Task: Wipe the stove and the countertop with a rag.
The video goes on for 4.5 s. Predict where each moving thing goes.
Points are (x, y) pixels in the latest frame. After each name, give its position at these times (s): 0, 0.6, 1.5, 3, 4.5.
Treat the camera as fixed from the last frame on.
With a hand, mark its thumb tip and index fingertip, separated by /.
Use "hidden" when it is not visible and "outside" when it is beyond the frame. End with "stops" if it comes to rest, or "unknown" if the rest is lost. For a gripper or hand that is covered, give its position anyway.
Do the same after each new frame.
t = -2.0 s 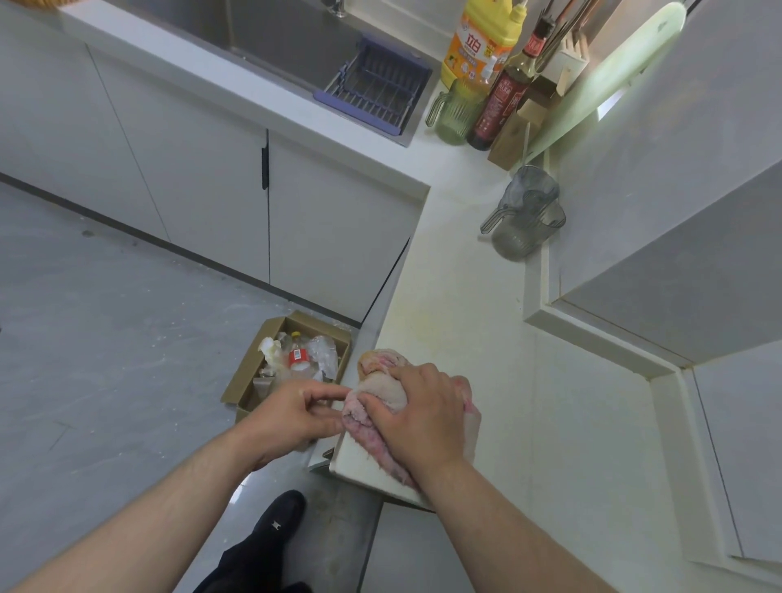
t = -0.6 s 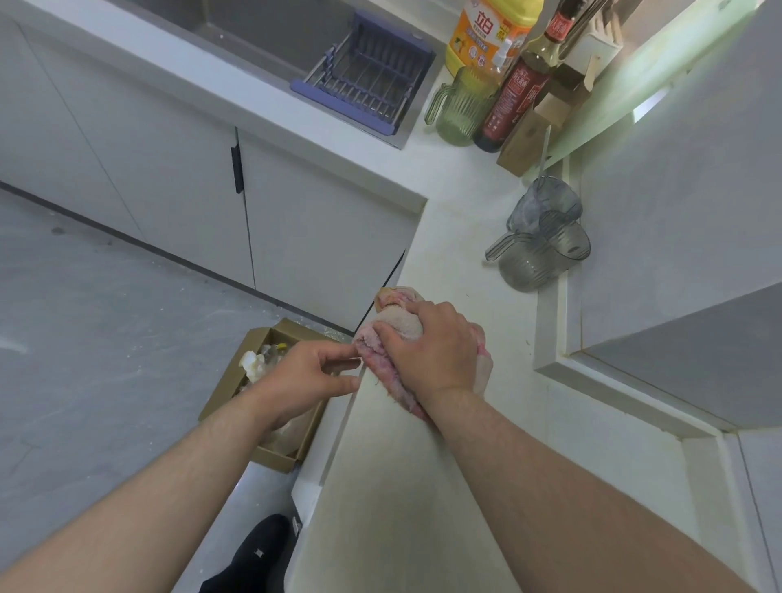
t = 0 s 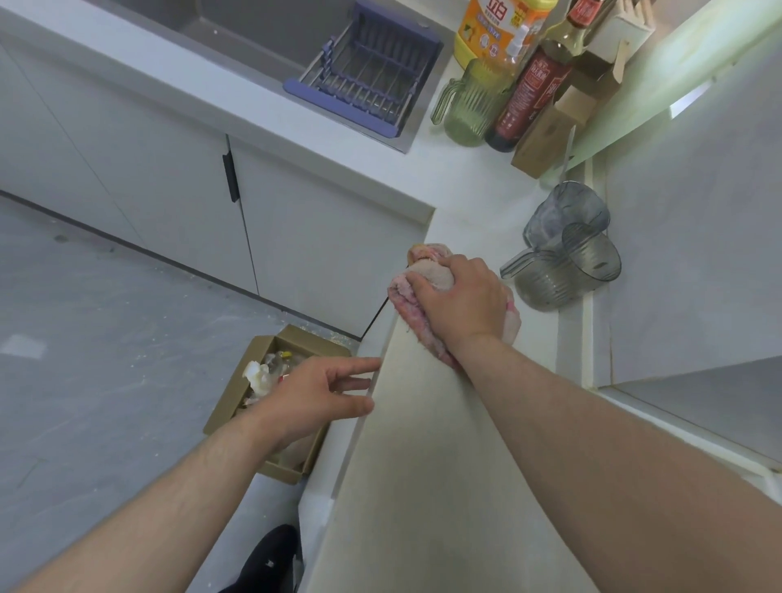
pink and grey rag: (428, 293) (434, 396) (455, 518) (435, 281) outside
left hand: (370, 405)/(381, 359) (355, 422)/(397, 396) (340, 466)/(387, 431) (358, 418)/(377, 374) outside
right hand: (414, 269)/(438, 264) (416, 375)/(441, 362) (447, 501)/(453, 467) (433, 262)/(440, 255) outside

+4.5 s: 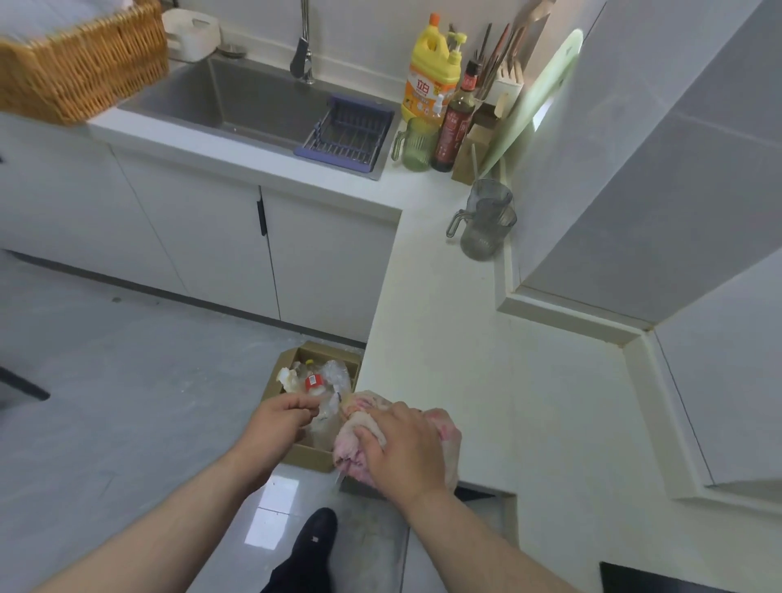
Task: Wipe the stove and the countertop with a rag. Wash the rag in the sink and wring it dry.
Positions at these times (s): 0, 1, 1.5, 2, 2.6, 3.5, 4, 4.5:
pink and grey rag: (370, 437) (348, 439) (23, 303) outside (96, 73) (177, 11) (211, 11) (233, 24)
left hand: (306, 416)/(324, 406) (315, 448)/(327, 429) (23, 293)/(31, 249) outside (57, 15)/(76, 33) (174, 2)/(173, 10) (208, 5)/(205, 10) (233, 23)/(234, 15)
right hand: (363, 424)/(361, 413) (376, 332)/(332, 365) (133, 192)/(4, 228) outside (129, 48)/(111, 70) outside/(187, 7) (259, 6)/(253, 11) (297, 33)/(304, 33)

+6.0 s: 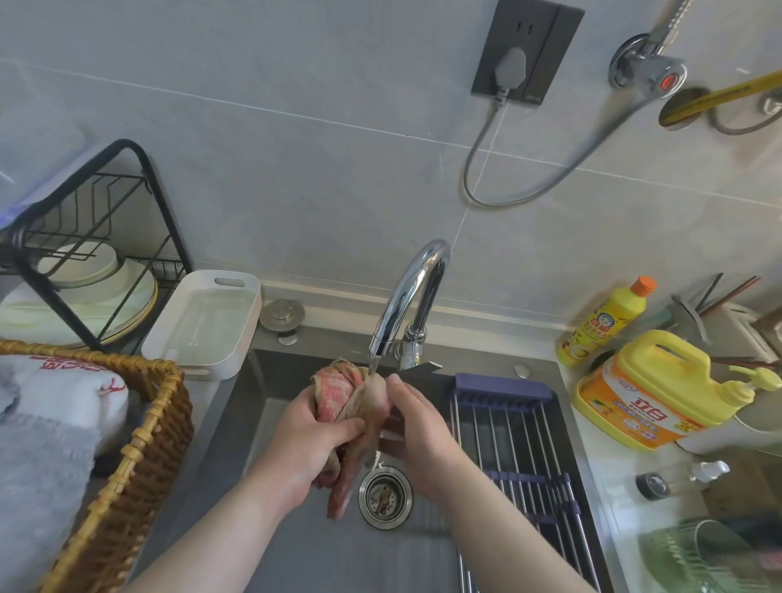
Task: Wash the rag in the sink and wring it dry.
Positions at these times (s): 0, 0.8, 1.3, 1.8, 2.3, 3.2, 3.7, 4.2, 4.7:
pink and grey rag: (351, 422) (363, 429) (363, 427) (345, 417) (346, 423) (363, 388) (364, 393) (364, 392) (370, 385)
left hand: (364, 424)/(356, 398) (355, 395)/(350, 379) (348, 387)/(343, 371) (319, 380)/(316, 368) (330, 370)/(316, 337) (342, 409)/(342, 385) (342, 395)/(344, 383) (347, 395)/(344, 384) (356, 409)/(356, 379)
right hand: (381, 383)/(366, 391) (384, 404)/(377, 383) (384, 388)/(375, 387) (374, 371)/(370, 389) (373, 383)/(355, 380) (385, 376)/(375, 363) (384, 380)/(382, 360) (375, 391)/(374, 364) (386, 386)/(383, 374)

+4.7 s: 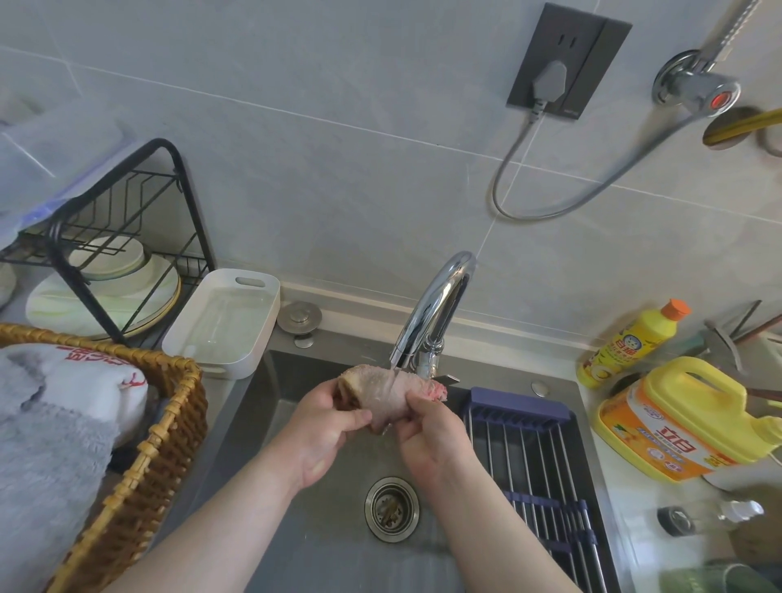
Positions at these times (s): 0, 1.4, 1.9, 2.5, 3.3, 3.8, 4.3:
pink and grey rag: (386, 395) (405, 416) (400, 422) (406, 429) (399, 437) (393, 440) (378, 438)
left hand: (370, 419)/(373, 388) (372, 411)/(368, 402) (371, 407)/(379, 394) (379, 431)/(374, 402) (361, 398)/(374, 410) (378, 393)/(365, 398) (375, 410)/(354, 398)
right hand: (402, 397)/(399, 384) (420, 416)/(425, 386) (418, 426)/(401, 395) (424, 422)/(408, 407) (419, 448)/(411, 422) (409, 422)/(403, 412) (395, 422)/(382, 416)

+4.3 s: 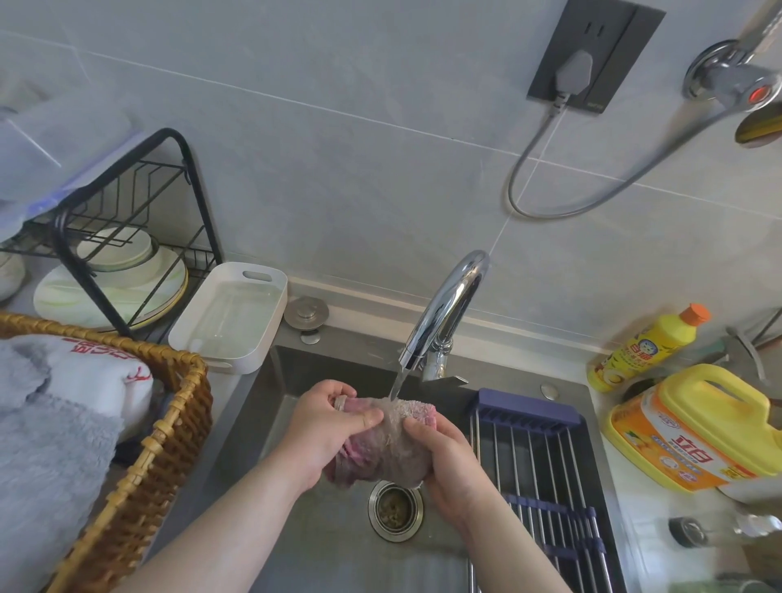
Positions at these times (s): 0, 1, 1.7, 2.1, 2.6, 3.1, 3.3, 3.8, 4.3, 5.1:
pink and grey rag: (385, 440) (387, 432) (365, 440) (367, 430) (375, 436) (381, 441) (380, 441) (392, 431) (380, 443) (376, 453)
left hand: (382, 411)/(360, 397) (344, 374)/(339, 397) (358, 424)/(378, 426) (343, 388)/(362, 404) (333, 430)/(354, 400) (352, 432)/(368, 408) (357, 416)/(363, 410) (379, 419)/(372, 395) (363, 400)/(361, 403) (366, 414)/(369, 406)
right hand: (402, 424)/(389, 417) (403, 397)/(396, 401) (408, 403)/(385, 426) (395, 435)/(395, 403) (412, 447)/(403, 411) (418, 447)/(438, 441) (419, 462)/(434, 433) (420, 430)/(424, 400) (403, 420)/(416, 422) (384, 428)/(390, 440)

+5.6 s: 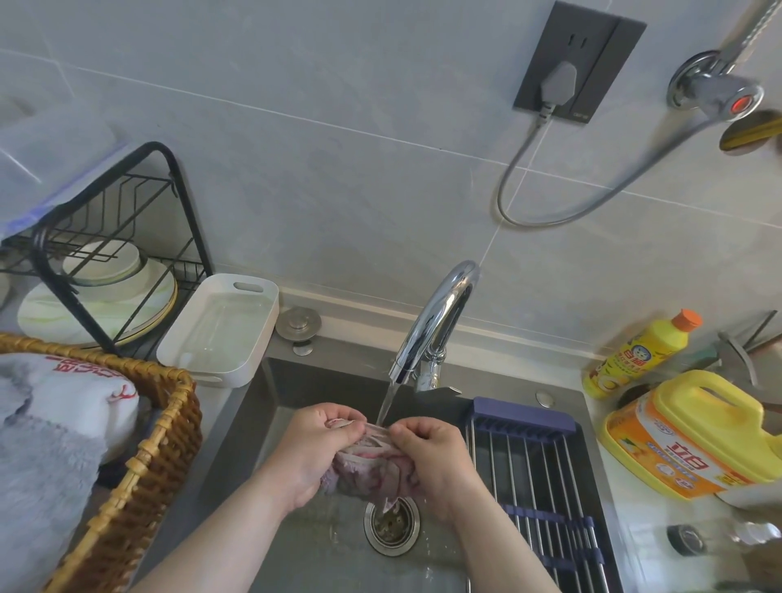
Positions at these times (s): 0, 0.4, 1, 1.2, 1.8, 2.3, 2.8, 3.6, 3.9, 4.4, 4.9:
pink and grey rag: (369, 465) (367, 465) (371, 441) (362, 455) (367, 466) (363, 460) (375, 467) (366, 461) (382, 424) (394, 455) (388, 444)
left hand: (362, 429)/(364, 426) (356, 411)/(366, 420) (341, 397)/(385, 440) (351, 420)/(382, 426) (360, 425)/(389, 433) (352, 389)/(378, 423) (376, 403)/(376, 429) (348, 396)/(362, 428) (395, 450)/(396, 394) (390, 448)/(393, 440) (376, 437)/(371, 417)
right hand: (388, 430)/(385, 440) (376, 433)/(383, 444) (375, 444)/(363, 451) (372, 455)/(374, 479) (391, 413)/(376, 419) (373, 402)/(370, 425) (383, 410)/(378, 443) (398, 423)/(383, 437) (409, 409)/(370, 415) (396, 418)/(369, 425) (426, 397)/(387, 411)

